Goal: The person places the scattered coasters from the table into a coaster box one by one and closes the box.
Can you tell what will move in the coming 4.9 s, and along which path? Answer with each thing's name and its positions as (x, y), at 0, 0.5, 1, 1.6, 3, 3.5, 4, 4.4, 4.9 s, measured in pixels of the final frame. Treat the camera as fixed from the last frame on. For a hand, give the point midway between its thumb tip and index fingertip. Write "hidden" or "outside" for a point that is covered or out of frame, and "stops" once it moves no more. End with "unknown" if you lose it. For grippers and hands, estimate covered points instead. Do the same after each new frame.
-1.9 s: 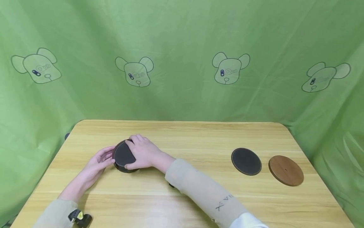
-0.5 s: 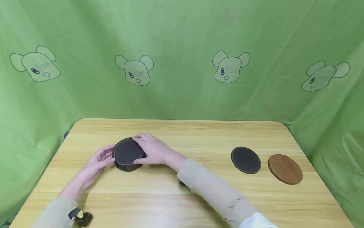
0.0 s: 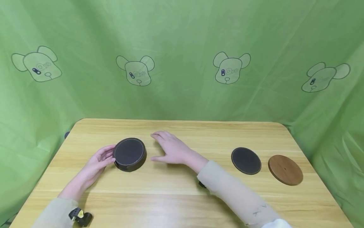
right hand: (161, 145) (180, 141) (195, 141) (212, 146) (245, 154) (250, 158) stops

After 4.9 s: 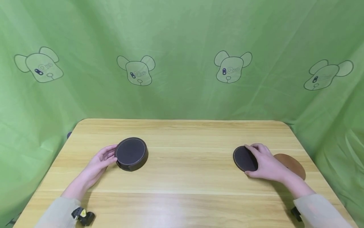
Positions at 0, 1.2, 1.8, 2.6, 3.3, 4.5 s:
black round coaster: (247, 158) (231, 152) (219, 149) (205, 146) (189, 142) (162, 143)
right hand: (253, 158) (238, 151) (226, 147) (212, 144) (196, 141) (171, 142)

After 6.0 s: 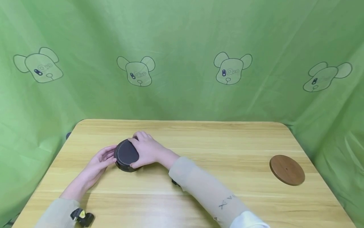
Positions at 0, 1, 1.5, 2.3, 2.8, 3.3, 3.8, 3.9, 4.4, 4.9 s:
right hand: (140, 151) (139, 150) (143, 151) (168, 145) (186, 142) (202, 143) (217, 145) (220, 146) (235, 149) (249, 152)

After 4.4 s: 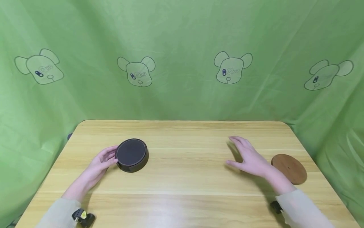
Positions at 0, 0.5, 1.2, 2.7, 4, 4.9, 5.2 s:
round wooden lid: (289, 168) (289, 168) (289, 168) (288, 168) (285, 168) (265, 158) (255, 154)
right hand: (236, 148) (250, 152) (271, 153) (293, 163) (290, 165) (271, 157) (261, 153)

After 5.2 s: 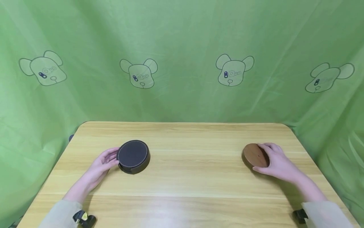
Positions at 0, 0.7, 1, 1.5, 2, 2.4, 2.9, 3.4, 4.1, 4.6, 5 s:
round wooden lid: (257, 156) (237, 150) (228, 149) (214, 147) (203, 145) (195, 146) (184, 147) (174, 148) (157, 149) (145, 151) (134, 151)
right hand: (262, 155) (242, 149) (234, 148) (222, 146) (210, 145) (202, 145) (192, 146) (183, 147) (165, 148) (154, 149) (144, 150)

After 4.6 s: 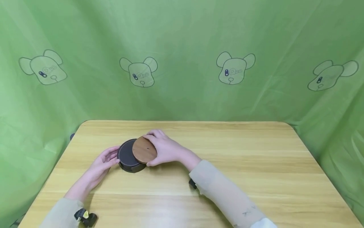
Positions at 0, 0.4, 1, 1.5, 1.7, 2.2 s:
round wooden lid: (146, 149) (135, 150) (130, 152) stops
right hand: (155, 148) (144, 149) (140, 151) stops

